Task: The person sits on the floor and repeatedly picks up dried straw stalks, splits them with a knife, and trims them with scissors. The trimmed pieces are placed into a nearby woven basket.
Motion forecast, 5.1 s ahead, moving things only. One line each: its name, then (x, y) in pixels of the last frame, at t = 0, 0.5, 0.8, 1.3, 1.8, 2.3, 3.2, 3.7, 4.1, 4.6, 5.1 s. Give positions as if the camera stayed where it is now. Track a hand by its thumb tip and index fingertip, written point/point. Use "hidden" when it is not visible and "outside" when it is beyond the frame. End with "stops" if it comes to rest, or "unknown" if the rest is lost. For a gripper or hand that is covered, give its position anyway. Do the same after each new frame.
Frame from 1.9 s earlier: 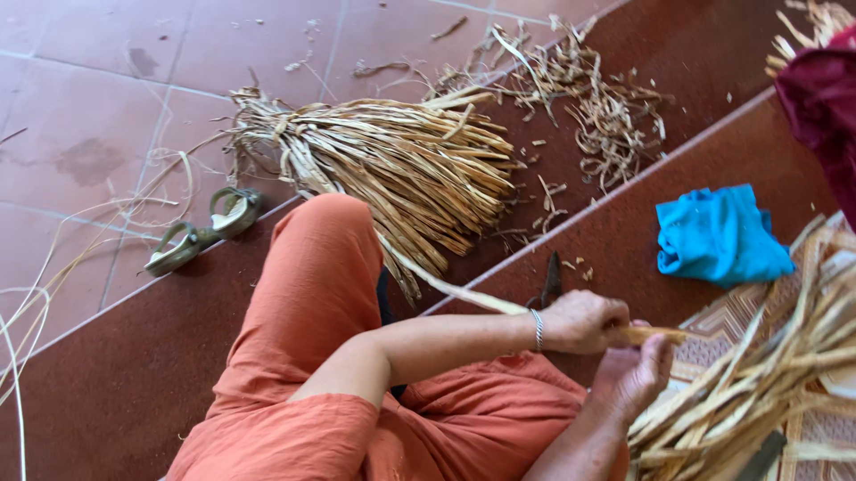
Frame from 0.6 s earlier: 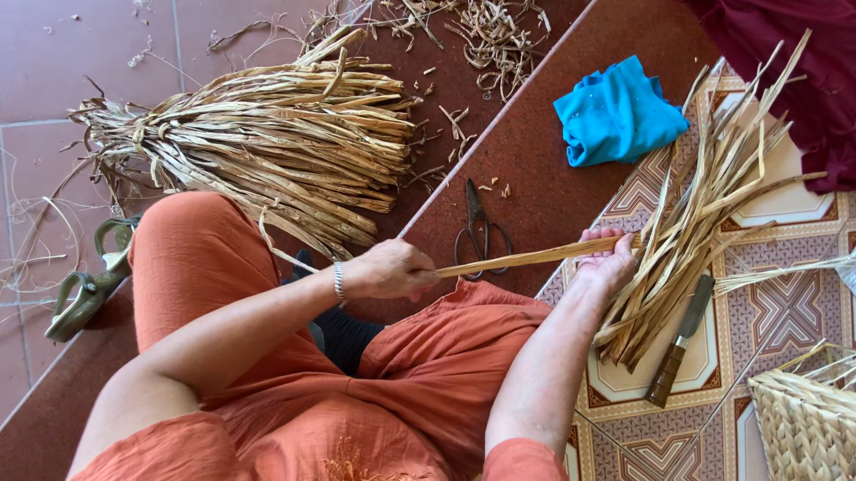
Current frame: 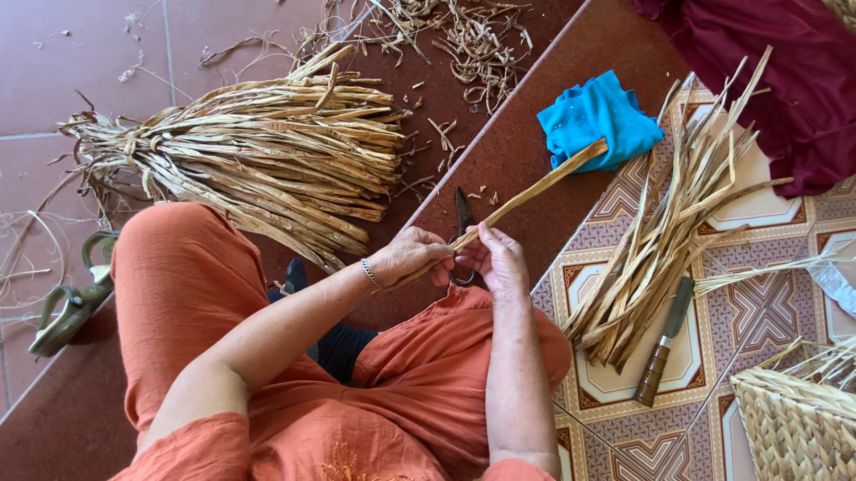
dried straw stalk: (457, 244) (442, 254) (426, 266) (418, 268) (418, 243) (418, 213) (407, 230) (410, 201) (409, 221) (443, 235) (423, 230)
black metal scissors: (465, 227) (465, 227) (465, 227) (465, 227) (466, 237) (464, 237) (433, 235) (433, 263) (440, 254) stops
left hand: (452, 248)/(450, 267) (397, 286)/(394, 305) (372, 304)/(371, 325) (345, 313)/(361, 302) (301, 210)/(341, 217) (351, 141)/(356, 148) (393, 187)/(390, 188) (341, 135)/(341, 133) (276, 155)/(301, 154) (302, 305)/(316, 276) (245, 244)/(257, 221)
right hand: (486, 222)/(475, 226) (501, 211)/(494, 213) (506, 209)/(499, 211) (510, 205)/(500, 210) (471, 251)/(481, 241) (470, 257)/(483, 238) (421, 237)/(427, 212) (437, 284)/(432, 253) (456, 267)/(441, 243) (478, 220)/(464, 221) (541, 215)/(535, 215)

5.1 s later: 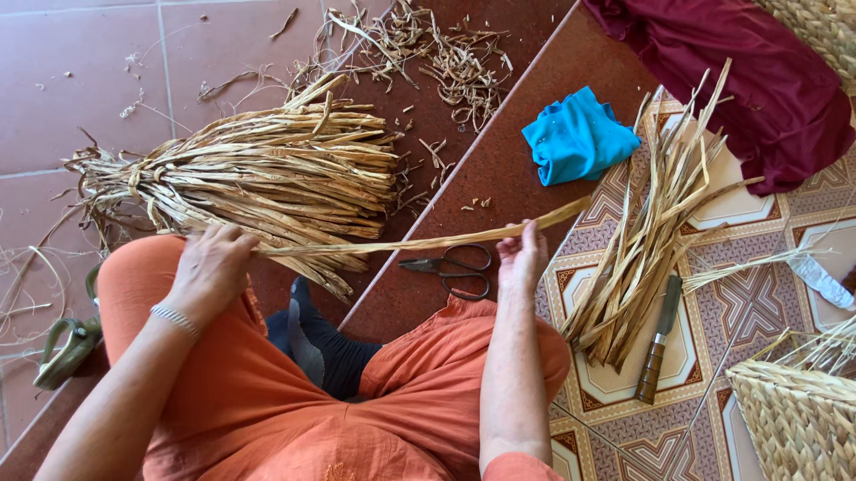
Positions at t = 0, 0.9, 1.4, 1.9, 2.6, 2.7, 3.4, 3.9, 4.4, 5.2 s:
dried straw stalk: (421, 243) (344, 262) (363, 269) (368, 272) (375, 275) (376, 278) (376, 280) (377, 273) (395, 285) (656, 263)
black metal scissors: (447, 269) (442, 268) (440, 246) (423, 251) (419, 255) (420, 258) (425, 258) (445, 248) (454, 259) (454, 259)
left hand: (252, 265)/(262, 242) (382, 207)/(384, 205) (387, 206)/(385, 209) (399, 214)/(400, 214) (406, 221)/(406, 223) (409, 226)/(409, 229) (412, 234)/(412, 236) (409, 225)/(411, 217) (417, 249)/(422, 220) (401, 229)/(404, 213)
right hand: (532, 224)/(526, 224) (466, 275)/(460, 258) (446, 262)/(460, 245) (405, 260)/(423, 230) (405, 262)/(419, 237) (408, 263)/(422, 235) (413, 259)/(426, 242) (445, 266)/(457, 236) (425, 260)/(428, 248) (633, 327)/(635, 329)

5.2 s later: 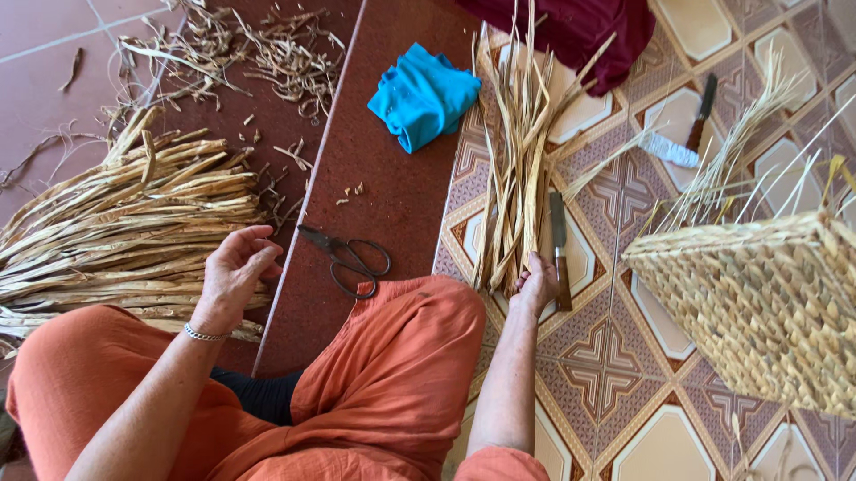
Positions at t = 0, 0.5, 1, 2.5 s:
left hand: (272, 249)/(270, 231) (268, 249)/(266, 236) (226, 258)/(231, 256) (342, 255)/(337, 242)
right hand: (534, 251)/(537, 252) (517, 272)/(525, 269) (352, 219)/(359, 234) (431, 200)/(427, 194)

